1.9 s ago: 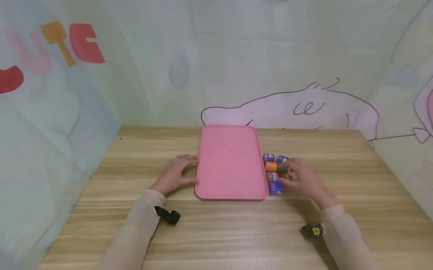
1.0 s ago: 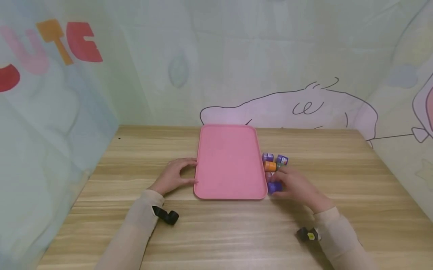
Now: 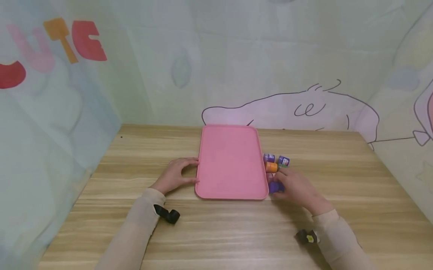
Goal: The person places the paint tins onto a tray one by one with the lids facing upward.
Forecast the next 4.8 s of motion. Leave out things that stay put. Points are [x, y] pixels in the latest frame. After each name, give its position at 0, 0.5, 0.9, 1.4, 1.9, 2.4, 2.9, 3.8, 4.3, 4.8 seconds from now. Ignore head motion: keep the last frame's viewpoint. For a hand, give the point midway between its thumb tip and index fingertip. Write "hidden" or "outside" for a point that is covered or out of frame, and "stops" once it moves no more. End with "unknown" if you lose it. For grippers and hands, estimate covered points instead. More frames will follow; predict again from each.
bright blue paint tin: [276, 187] [275, 186] [273, 186] [265, 186] [257, 186] [251, 187] [247, 187] stops
right hand: [265, 188] [266, 187] [263, 187] [256, 186] [248, 186] [242, 187] [238, 187] [238, 186] [248, 178] [259, 177]

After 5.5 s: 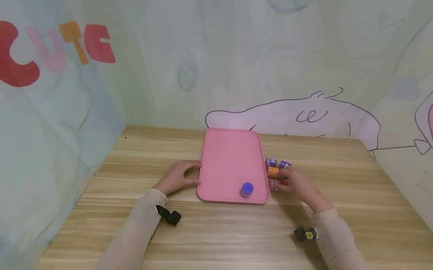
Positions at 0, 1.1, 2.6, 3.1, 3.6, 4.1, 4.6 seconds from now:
reddish-brown paint tin: [274, 184] [275, 185] [273, 183] [268, 180] [262, 177] [255, 175] [250, 176]
right hand: [266, 181] [262, 185] [262, 186] [256, 182] [252, 178] [244, 176] [239, 176]

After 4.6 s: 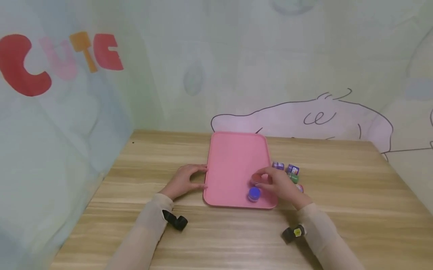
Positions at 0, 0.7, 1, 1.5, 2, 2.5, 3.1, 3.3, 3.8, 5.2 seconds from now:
right hand: [246, 180] [245, 181] [250, 178] [261, 172] [267, 172] stops

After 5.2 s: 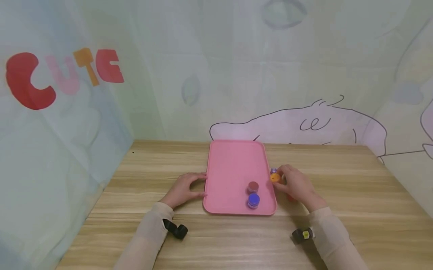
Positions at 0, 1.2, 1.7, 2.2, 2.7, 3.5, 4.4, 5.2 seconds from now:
orange paint tin: [275, 178] [259, 177] [255, 177] stops
right hand: [266, 179] [250, 176] [245, 176] [243, 177] [245, 176] [257, 170] [264, 172] [265, 173]

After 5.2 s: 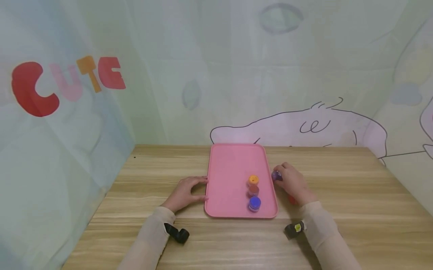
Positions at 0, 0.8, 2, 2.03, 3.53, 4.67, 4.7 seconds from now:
purple paint tin: [277, 175] [277, 174] [267, 172] stops
right hand: [266, 176] [267, 174] [257, 172] [256, 172] [258, 170] [266, 171] [267, 171]

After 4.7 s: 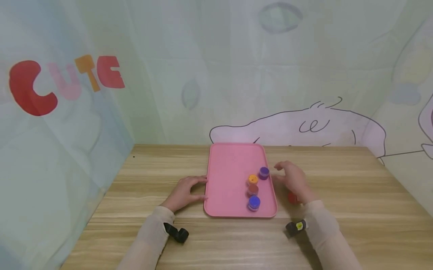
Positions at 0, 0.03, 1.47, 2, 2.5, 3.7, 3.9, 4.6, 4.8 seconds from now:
dark blue paint tin: hidden hidden [292, 176] [293, 177] [295, 174] [276, 173] [273, 176] [266, 180] [266, 180]
right hand: [266, 170] [266, 171] [279, 176] [280, 176] [280, 175] [267, 174] [264, 176] [258, 181] [258, 181]

